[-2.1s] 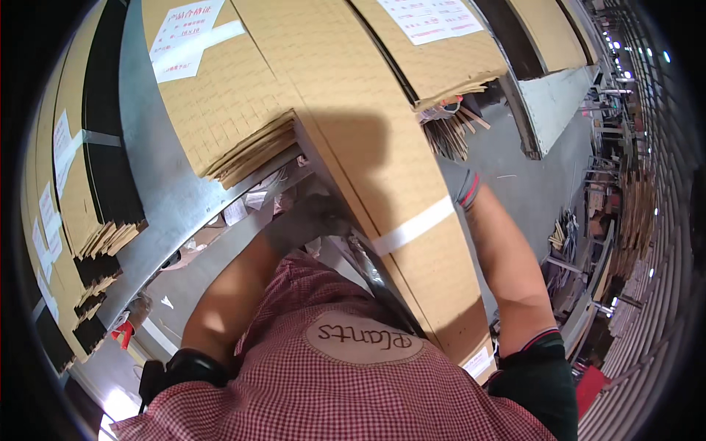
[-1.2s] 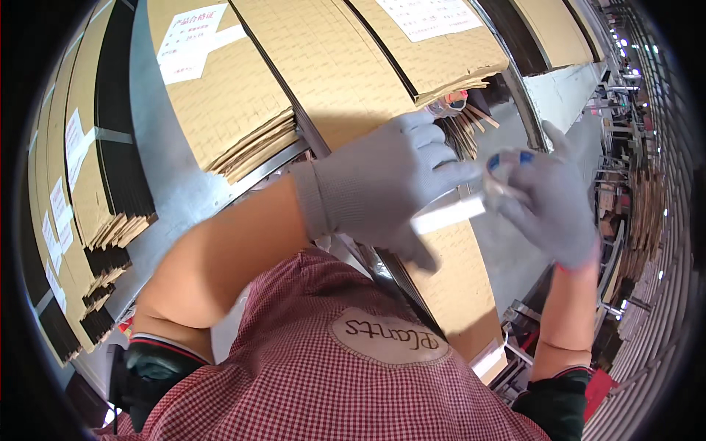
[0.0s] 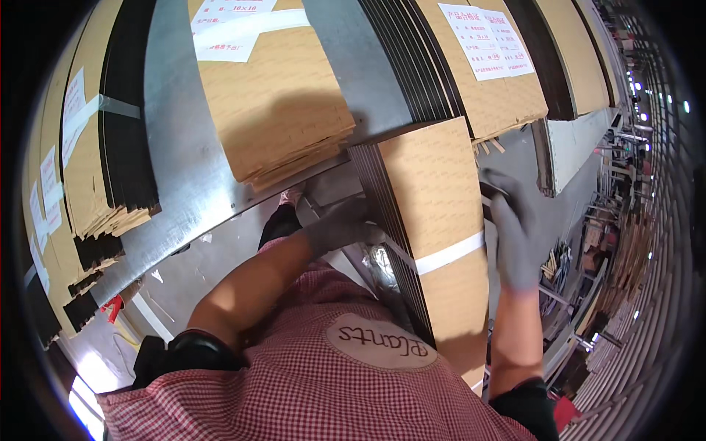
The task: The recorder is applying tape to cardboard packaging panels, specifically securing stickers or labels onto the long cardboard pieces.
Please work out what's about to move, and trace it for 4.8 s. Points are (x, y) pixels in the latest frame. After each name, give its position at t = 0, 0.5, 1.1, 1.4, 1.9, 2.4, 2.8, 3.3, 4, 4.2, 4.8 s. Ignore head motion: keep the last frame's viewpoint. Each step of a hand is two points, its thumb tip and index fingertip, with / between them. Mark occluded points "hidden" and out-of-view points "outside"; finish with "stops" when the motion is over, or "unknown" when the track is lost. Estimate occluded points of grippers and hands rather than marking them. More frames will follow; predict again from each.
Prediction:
white tape roll: (489, 240) (447, 268) (539, 148) (487, 32) (487, 32) (471, 27) (462, 90) (457, 119) (517, 265) (538, 243) (514, 230)
bundle of long cardboard panels: (455, 303) (445, 329) (458, 306) (458, 285) outside outside stops
bundle of long cardboard panels: (469, 44) (469, 44) (469, 44) (469, 44) (469, 44) (469, 44) outside outside (543, 97) stops
bundle of long cardboard panels: (248, 31) (248, 31) (171, 32) outside stops
left hand: (384, 232)/(386, 227) (477, 281)/(473, 246) (332, 72)/(319, 55) (451, 259)/(471, 255) outside outside (466, 67)/(463, 57) (462, 91)/(450, 77) (525, 245)/(534, 231) (517, 258)/(516, 243) (412, 189)/(415, 171)
right hand: (458, 215)/(460, 184) (466, 234)/(473, 208) (524, 164)/(535, 163) (541, 188)/(571, 148) (463, 291)/(461, 271) (490, 233)/(503, 200) (488, 145)/(446, 122) (481, 150)/(439, 124) (570, 305)/(567, 269) (547, 288)/(551, 273) (485, 178)/(484, 155)

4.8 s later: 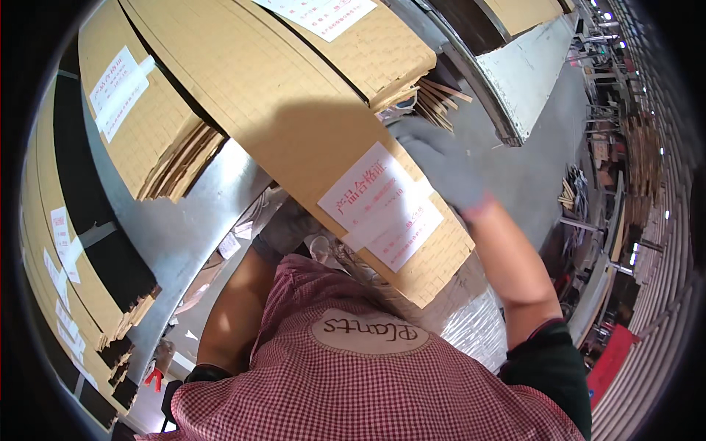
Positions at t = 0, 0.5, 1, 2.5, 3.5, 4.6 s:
white tape roll: (414, 244) (384, 238) hidden (437, 212) (309, 280) (415, 236)
bundle of long cardboard panels: (259, 88) (246, 72) (272, 81) (343, 202) (335, 197) (412, 277)
left hand: (321, 216)/(330, 189) (418, 238)/(399, 201) (397, 224)/(441, 200) (396, 286)/(381, 283) (305, 311)/(300, 278) (403, 324)/(377, 305)
right hand: (385, 178)/(380, 148) (403, 201)/(408, 189) (430, 161)/(446, 168) (418, 283)/(428, 276) (360, 242)/(366, 180) (483, 241)/(474, 212)

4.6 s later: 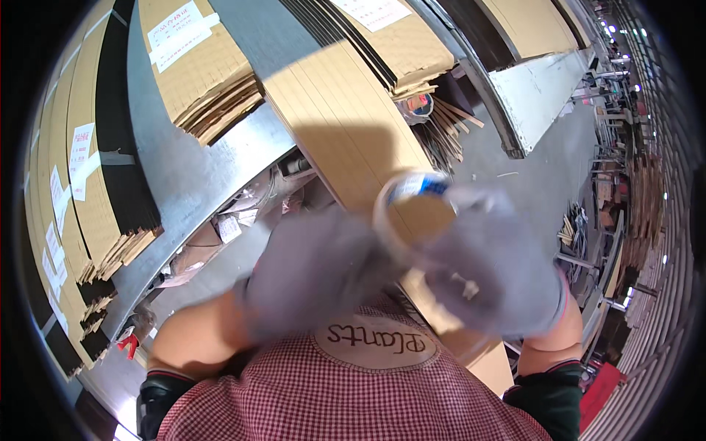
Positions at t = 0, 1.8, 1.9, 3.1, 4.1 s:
white tape roll: (417, 215) (439, 207) (469, 178) (388, 28) (304, 91)
bundle of long cardboard panels: (179, 31) (179, 31) (179, 31) (109, 50) (116, 55)
left hand: (402, 283)/(377, 263) (405, 172)/(416, 146) (413, 185)/(427, 157) (146, 9)/outside (318, 30)/(316, 21)
right hand: (480, 210)/(473, 185) (414, 179)/(403, 160) (439, 175)/(427, 163) (495, 275)/(508, 244) (428, 69)/(399, 60)

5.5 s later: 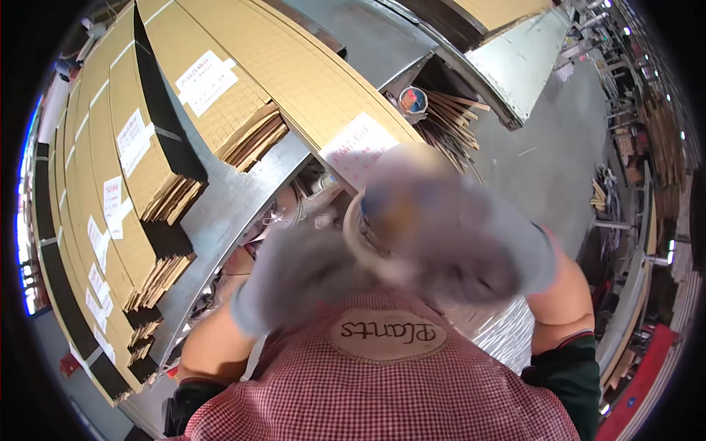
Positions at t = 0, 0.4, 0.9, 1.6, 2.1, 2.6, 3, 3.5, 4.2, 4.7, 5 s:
white tape roll: (392, 226) (374, 240) (354, 255) (438, 173) (481, 130) (344, 228) (467, 162) (457, 135) (419, 195) (379, 255) (470, 152)
bundle of long cardboard panels: (303, 83) (303, 83) (305, 100) (312, 90) (376, 176) (366, 149) (373, 173) (392, 185) (451, 244) (434, 245) (440, 253)
left hand: (357, 273)/(347, 262) (351, 201)/(359, 193) (330, 258)/(333, 237) (412, 195)/(433, 170) (319, 270)/(315, 263) (335, 249)/(339, 227) (411, 188)/(416, 147) (456, 245)/(461, 233) (363, 216)/(370, 206) (341, 275)/(338, 237) (427, 181)/(410, 156)
right hand: (425, 243)/(413, 216) (392, 150)/(377, 136) (375, 208)/(370, 161) (445, 144)/(455, 148) (470, 135)/(462, 128) (365, 214)/(370, 156) (466, 130)/(461, 132) (453, 144)/(451, 140) (399, 163)/(382, 155) (364, 213)/(368, 158) (467, 117)/(454, 119)

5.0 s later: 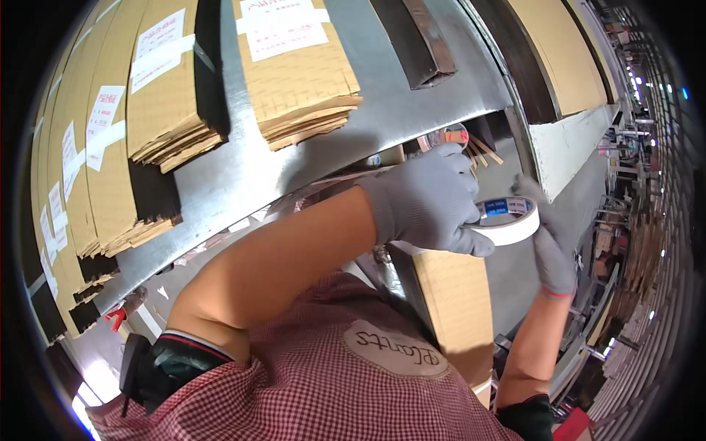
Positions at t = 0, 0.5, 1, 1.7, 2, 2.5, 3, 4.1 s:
white tape roll: (502, 220) (478, 185) hidden hidden hidden hidden hidden hidden
bundle of long cardboard panels: (163, 35) (163, 35) (163, 35) (163, 35) (163, 35) (163, 35) (163, 35) (199, 162)
bundle of long cardboard panels: (285, 26) (285, 26) (285, 26) (285, 26) (285, 26) (285, 26) outside (306, 106)
bundle of long cardboard panels: (461, 314) (455, 307) (439, 293) hidden hidden hidden hidden hidden
bundle of long cardboard panels: (110, 77) (110, 77) (110, 77) (110, 77) (110, 77) (110, 77) (106, 49) (188, 141)
left hand: (476, 247)/(466, 213) (373, 270)/(375, 208) (368, 250)/(333, 184) unknown
right hand: (534, 207)/(515, 196) (466, 208)/(470, 209) (468, 267)/(462, 247) (96, 403)/(69, 301) unknown

